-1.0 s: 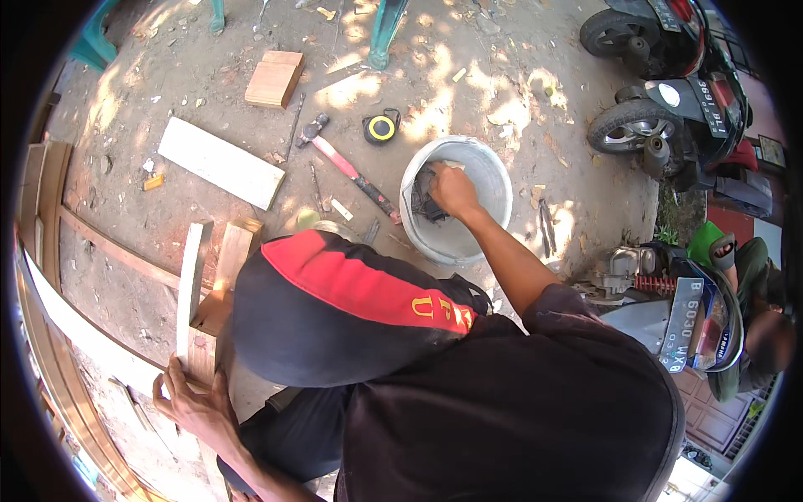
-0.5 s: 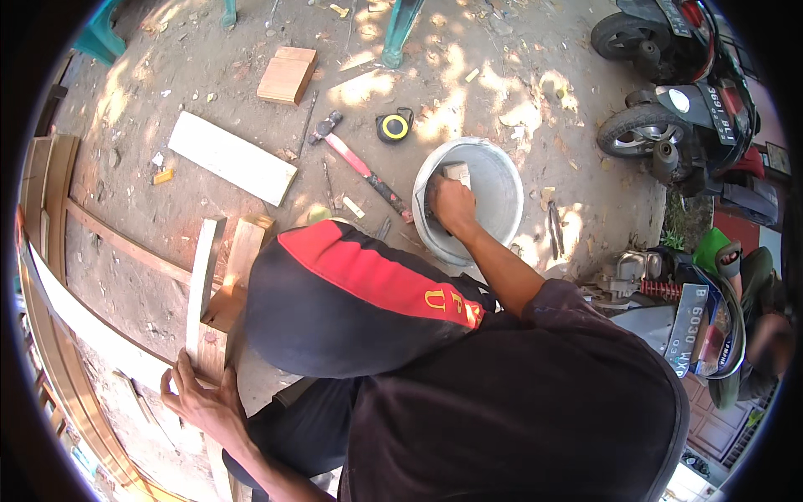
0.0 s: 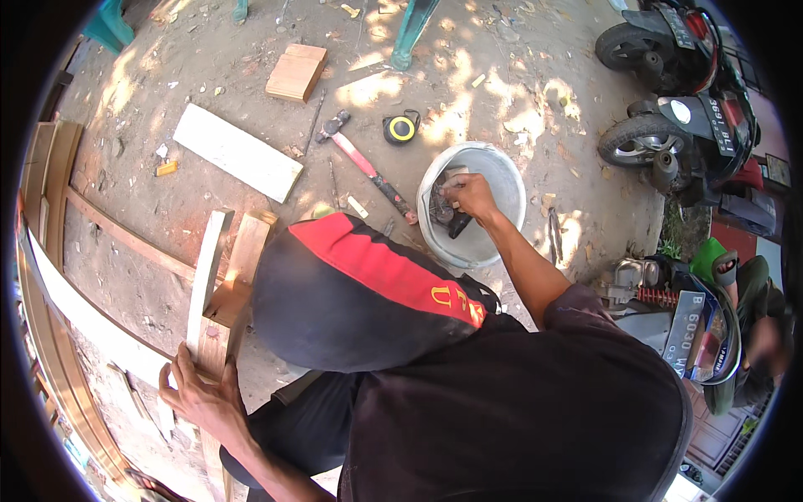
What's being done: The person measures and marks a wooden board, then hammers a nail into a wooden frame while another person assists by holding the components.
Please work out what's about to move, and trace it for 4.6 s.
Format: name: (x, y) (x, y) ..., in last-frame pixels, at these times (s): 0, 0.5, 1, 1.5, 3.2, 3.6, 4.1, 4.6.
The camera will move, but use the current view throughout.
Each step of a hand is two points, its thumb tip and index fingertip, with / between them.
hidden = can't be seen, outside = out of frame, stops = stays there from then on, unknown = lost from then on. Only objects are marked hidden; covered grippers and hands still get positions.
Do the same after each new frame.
hammer with pink-red handle: (366, 168) (366, 168) (366, 168) (366, 168) (344, 38) (227, 12) (109, 286) (126, 310)
small metal nail: (453, 187) (345, 169) (231, 413) (186, 392) (183, 354) (188, 361) (194, 338) (191, 332)
left hand: (223, 374)/(180, 347) (215, 363)/(160, 354) (272, 395)/(251, 389) (232, 381)/(220, 361) (197, 337)/(200, 341) (201, 341)/(206, 348) (205, 336)/(208, 343) (206, 335)/(207, 341)
right hand: (442, 191)/(444, 191) (360, 170)/(356, 155) (258, 396)/(239, 392) (187, 376)/(187, 366) (363, 22)/(374, 26) (287, 4)/(290, 10) (186, 260)/(181, 244) (183, 276)/(160, 257)

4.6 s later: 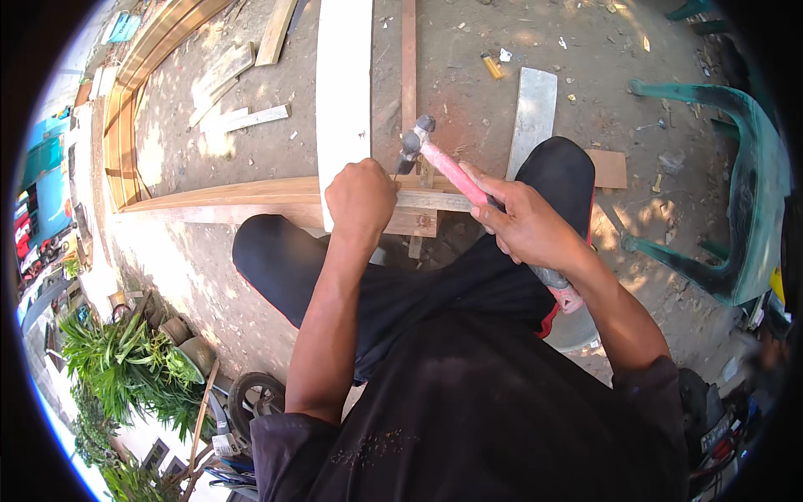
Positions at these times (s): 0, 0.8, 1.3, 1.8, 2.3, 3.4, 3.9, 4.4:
hammer with pink-red handle: (489, 207) (501, 202) (516, 214) (545, 198) (522, 212) (523, 214) (539, 193) (546, 141)
left hand: (390, 185)/(380, 184) (368, 174)/(356, 181) (329, 235)/(331, 176) (341, 221)/(348, 206) stops
right hand: (481, 197)/(473, 151) (487, 194)/(480, 154) (483, 213)/(483, 171) (496, 183)/(501, 145) (480, 191)/(484, 155) (491, 178)/(494, 137) (484, 185)/(481, 146) (478, 163)/(476, 119)

